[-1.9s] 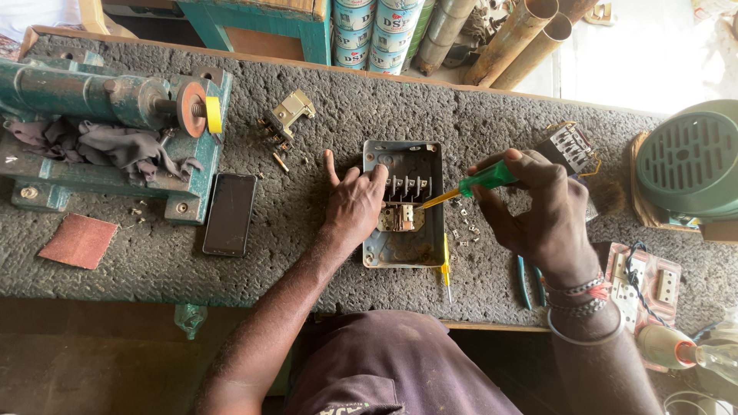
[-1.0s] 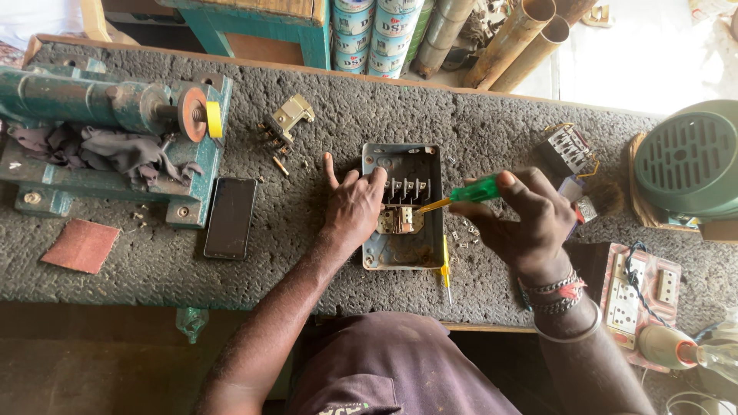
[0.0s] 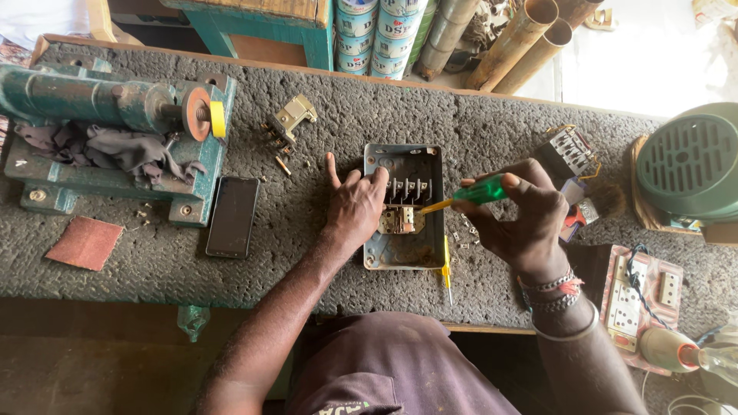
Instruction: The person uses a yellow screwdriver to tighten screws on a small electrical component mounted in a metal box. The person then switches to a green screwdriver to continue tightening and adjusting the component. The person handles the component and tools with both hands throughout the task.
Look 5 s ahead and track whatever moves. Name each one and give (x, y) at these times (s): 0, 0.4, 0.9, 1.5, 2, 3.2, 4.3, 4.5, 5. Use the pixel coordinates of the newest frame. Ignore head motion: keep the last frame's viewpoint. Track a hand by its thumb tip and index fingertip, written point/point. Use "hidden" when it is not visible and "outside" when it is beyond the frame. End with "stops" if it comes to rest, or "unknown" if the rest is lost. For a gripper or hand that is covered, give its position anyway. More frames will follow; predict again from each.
green-handled screwdriver: (462, 195) (461, 195) (459, 199) (462, 190) (465, 208) (464, 226) (510, 203) (494, 206) (506, 233)
small yellow screwdriver: (447, 270) (447, 270) (447, 270) (447, 270) (447, 270) (447, 270) (447, 270) (447, 270) (457, 250)
right hand: (453, 203)/(502, 161) (461, 198)/(465, 179) (460, 193)/(467, 174) (461, 202)/(491, 173) (455, 202)/(500, 164) (482, 213)/(514, 210) (493, 197)/(505, 172) (483, 212)/(493, 181) (455, 245)/(447, 220)

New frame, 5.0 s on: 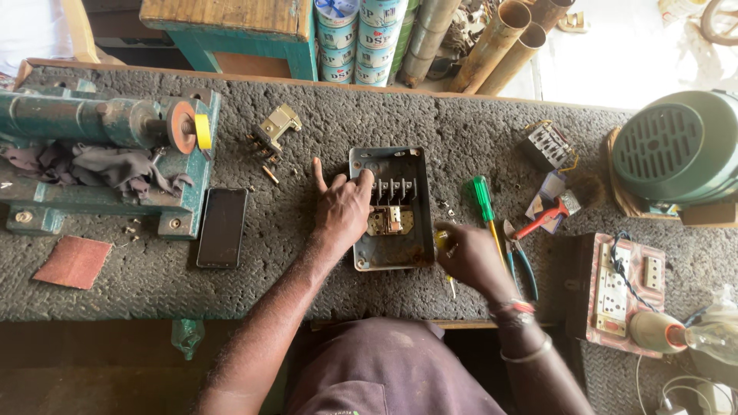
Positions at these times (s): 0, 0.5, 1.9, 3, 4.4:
small yellow screwdriver: (444, 248) (416, 224) (412, 224) (410, 226) (377, 213)
right hand: (442, 243)/(433, 220) (416, 228)/(418, 203) (416, 232)/(418, 209) (409, 237)/(423, 219) (384, 216)/(384, 203)

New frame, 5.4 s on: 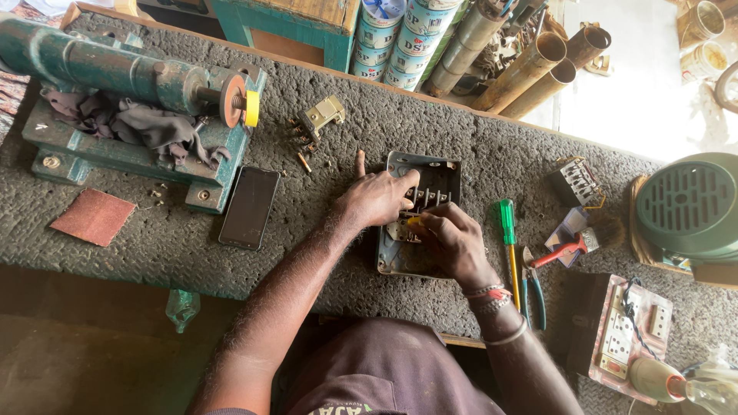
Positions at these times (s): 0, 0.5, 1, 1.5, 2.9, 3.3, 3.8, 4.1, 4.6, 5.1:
green-handled screwdriver: (511, 251) (511, 251) (511, 251) (511, 251) (507, 220) (601, 203) (690, 205) (461, 204) (457, 207) (442, 215)
small yellow screwdriver: (413, 221) (409, 216) (413, 215) (412, 215) (524, 220) stops
left hand: (402, 207)/(405, 187) (394, 205)/(406, 186) (398, 203)/(404, 184) (400, 205)/(400, 187) (405, 198)/(412, 172) (502, 217)/(511, 204) (454, 184)/(448, 202) (207, 105)/(278, 146) (222, 133)/(295, 165) (270, 143)/(334, 184)
right hand: (413, 227)/(420, 215) (408, 225)/(417, 211) (408, 233)/(424, 211) (413, 221)/(417, 210) (499, 214)/(510, 203) (627, 166)/(657, 130) (724, 217)/outside (519, 227)/(530, 212) (503, 229)/(505, 213) (488, 238)/(476, 228)

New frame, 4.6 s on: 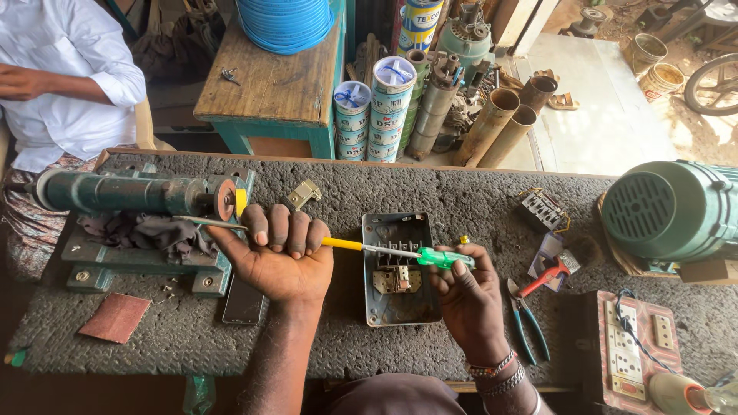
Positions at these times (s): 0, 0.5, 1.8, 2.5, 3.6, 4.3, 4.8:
green-handled screwdriver: (398, 252) (385, 262) (428, 245) (420, 243) hidden hidden (408, 249)
left hand: (205, 229)/(264, 243) (241, 230)/(296, 252) (418, 267)/(427, 248) (410, 263)/(416, 248) (395, 265)/(405, 263) (401, 276)/(406, 269) (404, 271)/(402, 268)
right hand: (462, 264)/(461, 249) (445, 275)/(435, 268) (415, 229)/(434, 204) (406, 240)/(424, 217) (396, 228)/(408, 245) (404, 232)/(418, 253) (404, 235)/(405, 252)

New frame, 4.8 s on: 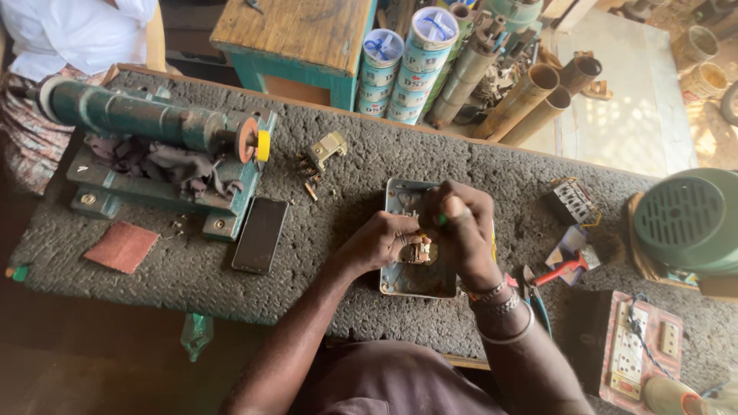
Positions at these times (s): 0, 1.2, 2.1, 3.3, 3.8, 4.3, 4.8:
green-handled screwdriver: (439, 220) (481, 252) (459, 253) (473, 248) (477, 238) (487, 239) (474, 244)
left hand: (426, 241)/(425, 238) (458, 262)/(460, 256) (449, 263)/(453, 257) (459, 266)/(464, 263) (455, 252)/(466, 253) (458, 256)/(473, 243) (446, 253)/(466, 248)
right hand: (455, 207)/(445, 225) (524, 245)/(507, 257) (521, 233)/(489, 242) (477, 249)/(522, 231) (484, 241)/(528, 219) (481, 229)/(538, 206) (483, 247)/(510, 222)

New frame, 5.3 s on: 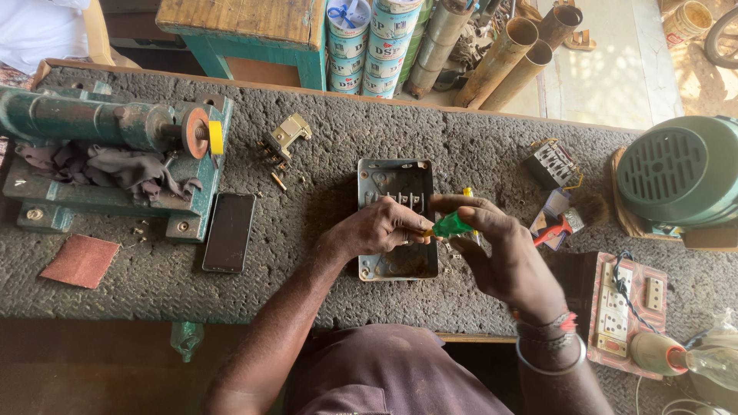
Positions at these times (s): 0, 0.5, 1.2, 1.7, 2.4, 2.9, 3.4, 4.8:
green-handled screwdriver: (438, 229) (447, 233) (459, 213) (449, 214) hidden hidden (468, 199) (441, 216)
left hand: (417, 239)/(437, 231) (394, 183)/(403, 175) (434, 226)/(445, 214) (426, 226)/(436, 216) (379, 219)/(371, 217) (366, 217)/(367, 209) (424, 221)/(431, 224) (429, 225)/(440, 217)
right hand: (446, 243)/(458, 210) (451, 242)/(488, 217) (463, 213)/(509, 199) (442, 217)/(490, 190) (417, 167)/(421, 188) (386, 195)/(397, 210) (477, 205)/(481, 219) (501, 182)/(480, 207)

